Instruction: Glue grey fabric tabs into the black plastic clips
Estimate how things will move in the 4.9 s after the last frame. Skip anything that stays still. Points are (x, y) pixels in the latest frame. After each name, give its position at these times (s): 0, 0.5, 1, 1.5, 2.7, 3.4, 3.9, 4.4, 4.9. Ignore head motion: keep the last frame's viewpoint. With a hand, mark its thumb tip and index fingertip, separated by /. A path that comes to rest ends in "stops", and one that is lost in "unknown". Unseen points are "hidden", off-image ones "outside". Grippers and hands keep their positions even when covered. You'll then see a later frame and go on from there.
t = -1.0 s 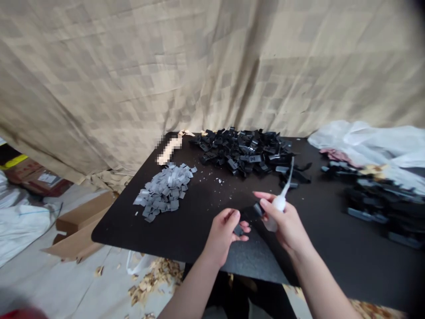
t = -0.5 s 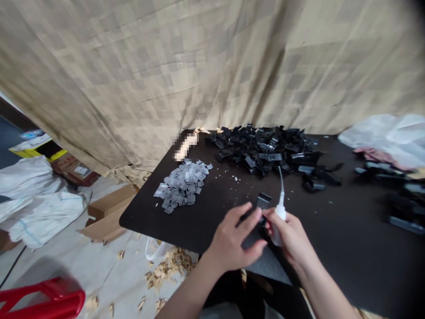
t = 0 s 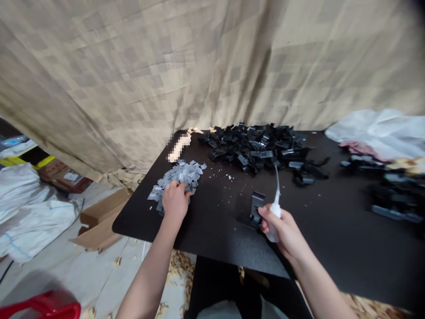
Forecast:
white glue bottle with long nozzle: (274, 219) (279, 219) (285, 213) (284, 222) (337, 177) (321, 185) (322, 183) (332, 168) (298, 225)
black plastic clip: (256, 209) (261, 210) (267, 205) (267, 215) (267, 221) (271, 225) (270, 225) (268, 221) (273, 222)
grey fabric tab: hidden (205, 190) (295, 221) (257, 210) (264, 220) (269, 223) (268, 223) (266, 220) (270, 222)
left hand: (189, 192)/(189, 188) (204, 191)/(204, 192) (295, 224)/(282, 222) (257, 218)/(257, 221) (270, 221)/(254, 234) (274, 223)/(255, 236) (274, 222)/(257, 236) (272, 220)/(261, 236) (274, 223)/(273, 234)
right hand: (259, 210)/(263, 214) (263, 210)/(268, 215) (269, 213)/(277, 222) (270, 212)/(275, 220) (325, 175)/(353, 172) (308, 171)/(336, 178) (340, 174)/(334, 173) (309, 178)/(338, 177) (275, 218)/(281, 226)

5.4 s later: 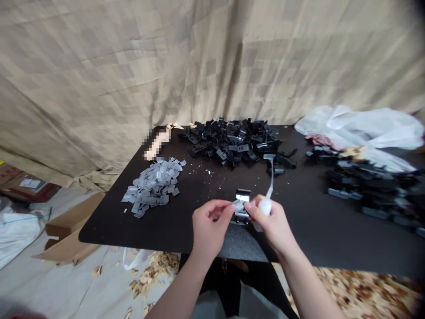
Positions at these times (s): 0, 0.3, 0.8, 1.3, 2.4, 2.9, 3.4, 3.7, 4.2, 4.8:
white glue bottle with long nozzle: (263, 210) (259, 212) (259, 212) (260, 214) (257, 215) (255, 217) (256, 217) (256, 217) (255, 217) (383, 162)
black plastic clip: (242, 207) (238, 213) (237, 218) (240, 224) (239, 229) (237, 228) (239, 227) (238, 228) (237, 231) hidden
left hand: (234, 206)/(233, 205) (237, 200)/(234, 200) (234, 199)/(234, 200) (241, 205)/(243, 201) (238, 205)/(243, 208) (242, 211)/(239, 218) (241, 207)/(234, 215) (243, 210)/(238, 216) (237, 208)/(236, 214) unknown
right hand: (244, 203)/(252, 213) (240, 206)/(252, 218) (240, 210)/(252, 219) (241, 214)/(252, 222) (239, 217)/(251, 224) (237, 218)/(249, 225) (239, 216)/(252, 223) (238, 217)/(250, 224) (239, 217)/(249, 224) (354, 169)/(364, 175)

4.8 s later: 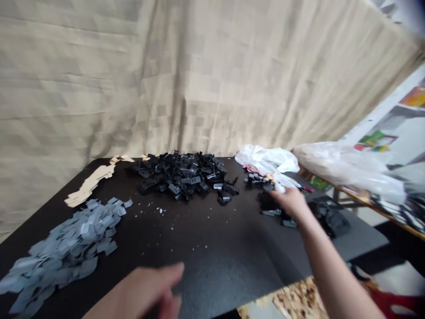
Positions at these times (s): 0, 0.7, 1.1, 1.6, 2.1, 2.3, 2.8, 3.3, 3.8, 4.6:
white glue bottle with long nozzle: (280, 188) (200, 191) (202, 191) (211, 213) (208, 239) (210, 240) (204, 226) (210, 233) (204, 230) (228, 195)
black plastic clip: hidden hidden hidden (197, 232) hidden hidden hidden (194, 251) (190, 255) (181, 263)
grey fabric tab: hidden hidden hidden hidden (178, 254) (186, 251) (187, 254) (174, 253) (181, 251) (177, 261)
right hand: (268, 194)/(274, 197) (192, 195)/(198, 191) (195, 196)/(199, 196) (196, 217)/(210, 221) (191, 236)/(200, 240) (192, 237)/(199, 241) (195, 234)/(200, 237) (196, 234)/(204, 238) (187, 237)/(199, 241) (230, 194)/(232, 194)

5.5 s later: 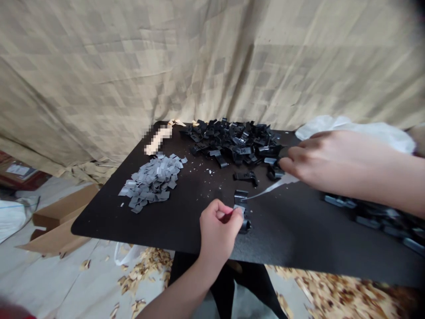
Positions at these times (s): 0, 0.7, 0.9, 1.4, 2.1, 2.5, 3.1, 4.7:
white glue bottle with long nozzle: (291, 177) (295, 173) (301, 172) (267, 214) (266, 218) (265, 219) (265, 220) hidden
black plastic clip: (242, 211) (243, 213) (242, 211) (243, 209) (242, 214) (241, 217) (240, 224) hidden
grey fabric tab: (239, 212) (241, 214) (239, 211) (240, 212) (243, 205) (242, 202) (241, 205) hidden
left hand: (241, 209)/(230, 219) (242, 210)/(231, 221) (241, 207)/(231, 218) (241, 209)/(234, 211) (240, 200)/(237, 201) (239, 199)/(236, 202) (241, 203)/(239, 196) (200, 185)/(197, 185)
right hand: (302, 165)/(306, 172) (311, 161)/(315, 168) (305, 170)/(312, 172) (248, 207)/(251, 216) (246, 209)/(254, 223) (247, 211)/(254, 224) (247, 215)/(256, 227) (386, 152)/(409, 158)

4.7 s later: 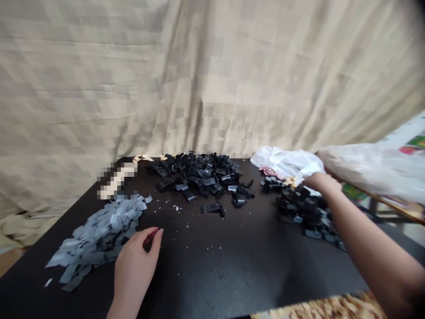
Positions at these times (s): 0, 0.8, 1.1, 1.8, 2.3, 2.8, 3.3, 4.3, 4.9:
white glue bottle with long nozzle: hidden (222, 207) (224, 208) (224, 227) (235, 231) (234, 276) (232, 288) (250, 232) (242, 207)
black plastic clip: (214, 209) (210, 211) (214, 221) (210, 234) (221, 227) (222, 257) (226, 263) (194, 254) (207, 256)
grey fabric tab: hidden hidden hidden (180, 267) (209, 269) (210, 266) (206, 262) (197, 259) (211, 265)
left hand: (160, 231)/(158, 231) (114, 251)/(118, 243) (118, 255)/(121, 247) (177, 270)/(179, 268) (207, 271)/(208, 276) (209, 261)/(208, 285) (204, 261)/(205, 265) (196, 257)/(192, 260) (211, 264)/(208, 261)
right hand: (301, 175)/(315, 178) (216, 210)/(217, 207) (214, 215)/(217, 211) (215, 238)/(216, 227) (219, 227)/(220, 226) (225, 254)/(224, 263) (228, 256)/(220, 270) (233, 239)/(248, 241) (247, 197)/(250, 199)

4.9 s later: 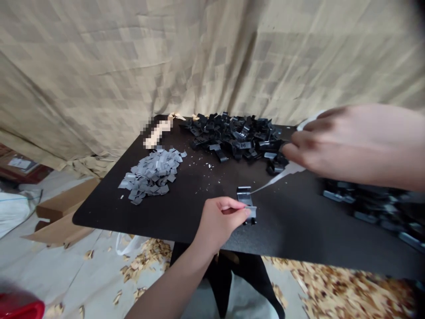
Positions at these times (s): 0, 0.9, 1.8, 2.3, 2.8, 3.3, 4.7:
white glue bottle with long nozzle: (296, 167) (285, 170) (282, 189) (266, 217) (261, 216) (262, 220) (264, 222)
black plastic clip: (246, 205) (245, 205) (240, 202) (244, 201) (238, 199) (236, 206) (239, 216)
grey fabric tab: (250, 212) (250, 211) (246, 206) (250, 208) (240, 204) (237, 194) (236, 197)
left hand: (251, 211)/(247, 208) (250, 210)/(247, 207) (247, 204)/(243, 204) (248, 206)/(251, 207) (239, 203)/(238, 202) (236, 193)/(231, 193) (244, 200)/(243, 196)
right hand: (307, 156)/(313, 158) (304, 161)/(304, 164) (260, 184)/(263, 190) (253, 207)/(250, 204) (245, 203)/(244, 207) (244, 207)/(244, 210) (247, 212)/(245, 220)

